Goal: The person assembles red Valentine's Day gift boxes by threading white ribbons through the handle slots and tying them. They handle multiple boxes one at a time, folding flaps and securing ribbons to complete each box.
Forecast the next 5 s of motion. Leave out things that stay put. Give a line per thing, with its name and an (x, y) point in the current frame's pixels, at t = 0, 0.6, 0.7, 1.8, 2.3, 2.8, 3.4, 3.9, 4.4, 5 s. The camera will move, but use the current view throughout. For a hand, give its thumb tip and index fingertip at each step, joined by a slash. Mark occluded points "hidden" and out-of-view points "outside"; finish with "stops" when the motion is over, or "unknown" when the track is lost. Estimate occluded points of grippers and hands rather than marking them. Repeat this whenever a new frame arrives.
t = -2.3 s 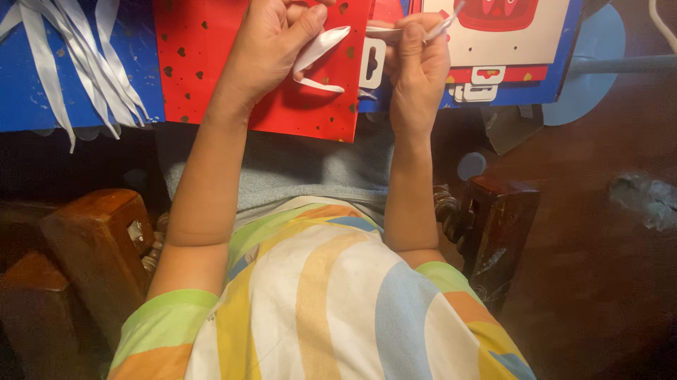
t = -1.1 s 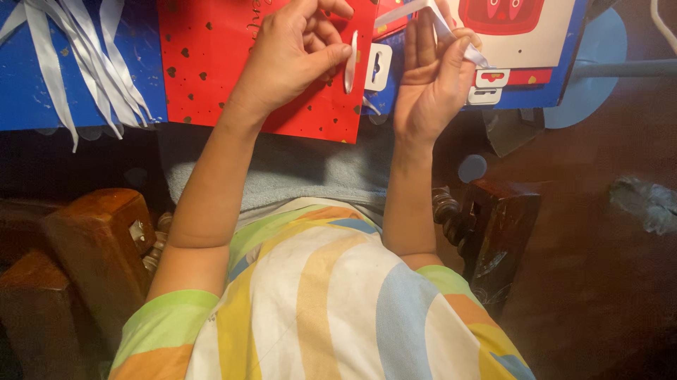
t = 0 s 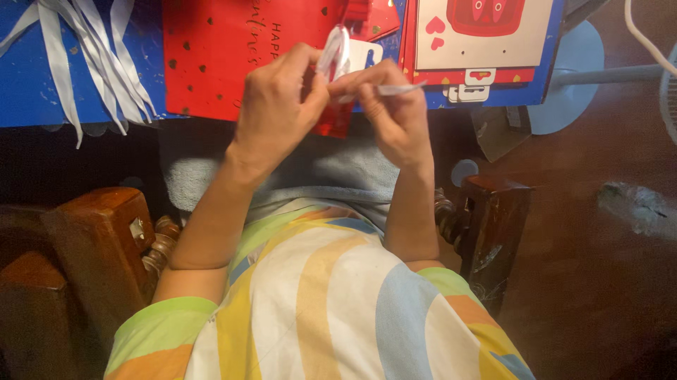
red gift bag with gold hearts and Valentine's lettering: (259, 55) (274, 51) (275, 49) outside outside outside outside outside hidden hidden
white ribbon handle: (337, 55) (316, 79) (310, 74) hidden hidden hidden hidden hidden hidden hidden
white satin ribbon: (120, 23) (120, 23) (120, 23) (120, 23) (120, 23) (164, 1) outside outside (254, 9) (281, 38)
left hand: (326, 71)/(321, 62) (289, 124)/(292, 107) (287, 124)/(288, 103) outside (293, 39)/(289, 20) outside outside/(232, 1) (274, 11)/(246, 13) (325, 63)/(324, 57) (282, 42)/(288, 30)
right hand: (368, 83)/(354, 83) (336, 107)/(335, 99) (389, 116)/(388, 104) (350, 74)/(355, 26) (345, 74)/(340, 46) (336, 82)/(327, 60) (331, 86)/(314, 76) (319, 92)/(306, 80) (347, 81)/(343, 65) (345, 126)/(345, 118)

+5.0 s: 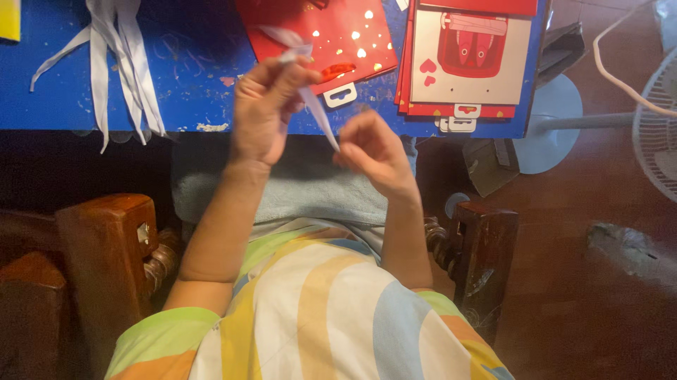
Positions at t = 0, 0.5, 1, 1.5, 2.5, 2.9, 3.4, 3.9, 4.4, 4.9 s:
white satin ribbon: (298, 63) (387, 128) (418, 166) (420, 159) hidden hidden hidden hidden hidden hidden
cream and red gift bag with sardine tin picture: (473, 34) (473, 34) (473, 34) (466, 52) (442, 107) (390, 117) (375, 118) (315, 84) (278, 78) (318, 93)
left hand: (295, 71)/(301, 62) (343, 103)/(350, 101) (416, 110)/(413, 101) (436, 94)/(425, 84) (413, 151)/(405, 154) (384, 213)/(373, 223) (371, 222)/(362, 233) (366, 187)/(376, 116) (308, 141)/(318, 124) (352, 178)/(370, 143)
right hand: (347, 148)/(347, 141) (472, 175)/(472, 159) (483, 148)/(497, 121) (473, 127)/(470, 125) (490, 168)/(490, 159) (467, 179)/(467, 169) (454, 130)/(451, 122) (404, 91)/(405, 88) (364, 98)/(363, 94) (401, 96)/(402, 90)

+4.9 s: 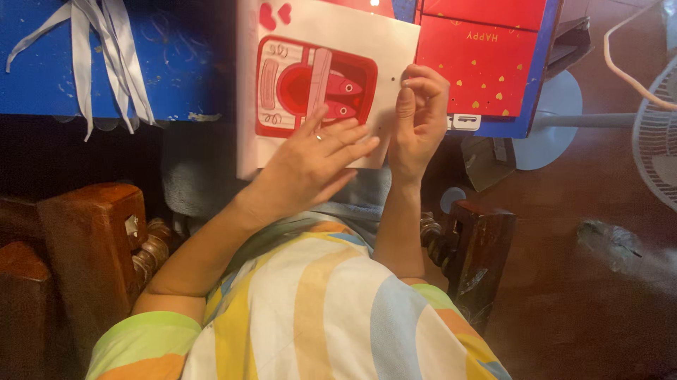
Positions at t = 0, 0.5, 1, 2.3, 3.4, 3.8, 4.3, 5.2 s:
white satin ribbon: hidden (380, 130) (360, 99) (354, 147) (317, 100) (307, 102) (315, 111) (286, 80)
cream and red gift bag with sardine tin picture: (317, 87) (297, 85) (280, 77) (276, 76) (266, 75) (258, 72) stops
left hand: (349, 173)/(370, 139) (341, 131)/(349, 109) (337, 118)/(331, 94) (331, 117)/(323, 109) (294, 86)/(288, 83) (299, 102)/(298, 81) (305, 109)/(312, 93) (276, 69)/(272, 69)
right hand: (404, 91)/(405, 85) (409, 88)/(405, 81) (374, 86)/(373, 82) (352, 110)/(350, 104) (345, 110)/(341, 103) (338, 109)/(332, 103) stops

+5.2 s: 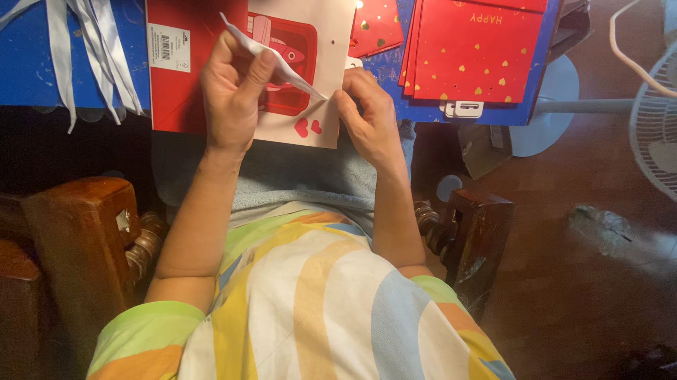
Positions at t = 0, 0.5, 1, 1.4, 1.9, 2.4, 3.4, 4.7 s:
white satin ribbon: (280, 66) (295, 70) (280, 54) (272, 48) (273, 49) (276, 57) (241, 67) (319, 83)
left hand: (270, 55)/(266, 54) (313, 101)/(311, 87) (293, 74)/(290, 59) (278, 54)/(283, 47) (287, 63)/(285, 50) (297, 82)/(298, 71) (226, 72)/(240, 76) (315, 83)/(315, 81)
right hand: (337, 94)/(332, 90) (335, 92)/(331, 90) (338, 97)/(332, 93) (329, 110)/(328, 96) (328, 104)/(330, 97) (330, 103)/(331, 99) (348, 88)/(336, 90) (360, 76)/(366, 42)

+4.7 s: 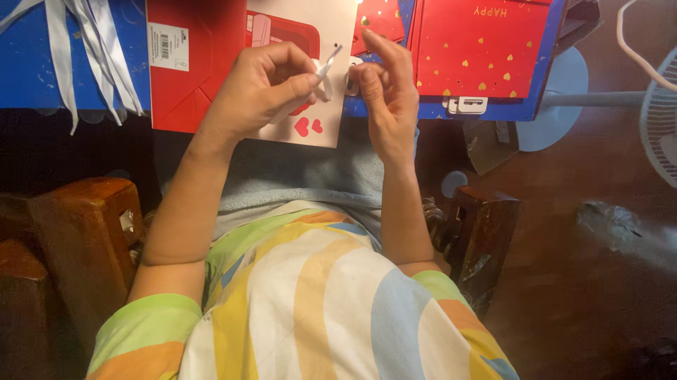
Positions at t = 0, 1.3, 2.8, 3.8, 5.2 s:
white satin ribbon: (319, 80) (311, 59) (290, 59) (290, 58) (287, 24)
left hand: (315, 80)/(316, 79) (318, 47)/(309, 44) (301, 16)/(314, 14) (297, 13)/(312, 6) outside/(283, 11)
right hand: (361, 73)/(368, 38) (353, 60)/(348, 37) (368, 38)/(365, 39) (350, 57)/(365, 24) (400, 41)/(396, 39)

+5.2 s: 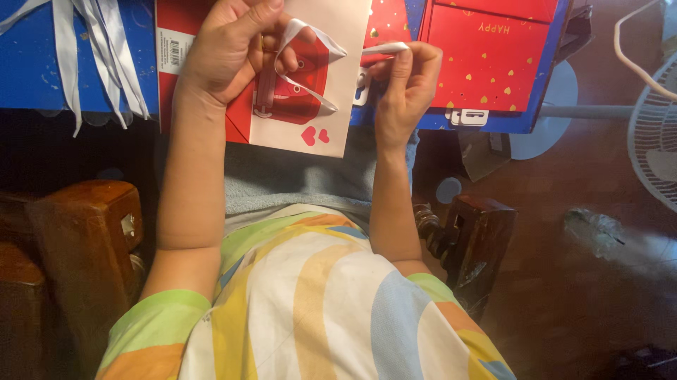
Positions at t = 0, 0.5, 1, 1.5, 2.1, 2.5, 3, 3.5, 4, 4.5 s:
white satin ribbon: (294, 32) (297, 33) (303, 48) (309, 56) (314, 71) (314, 71) (331, 58) (375, 52) (388, 49) (325, 86)
left hand: outside/(291, 18) (279, 8)/(302, 9) (280, 6)/(303, 4) (299, 25)/(315, 7) (314, 42)/(326, 32) (314, 42)/(327, 32) (320, 50)/(327, 39) (326, 57)/(329, 43) (355, 107)/(335, 23) (316, 90)/(321, 41)
right hand: (405, 52)/(401, 50) (362, 61)/(370, 35) (365, 57)/(366, 54) (351, 62)/(357, 45) (363, 56)/(362, 53) (374, 52)/(369, 51) (402, 50)/(391, 51) (427, 56)/(416, 49) (439, 59)/(429, 50) (341, 113)/(334, 108)

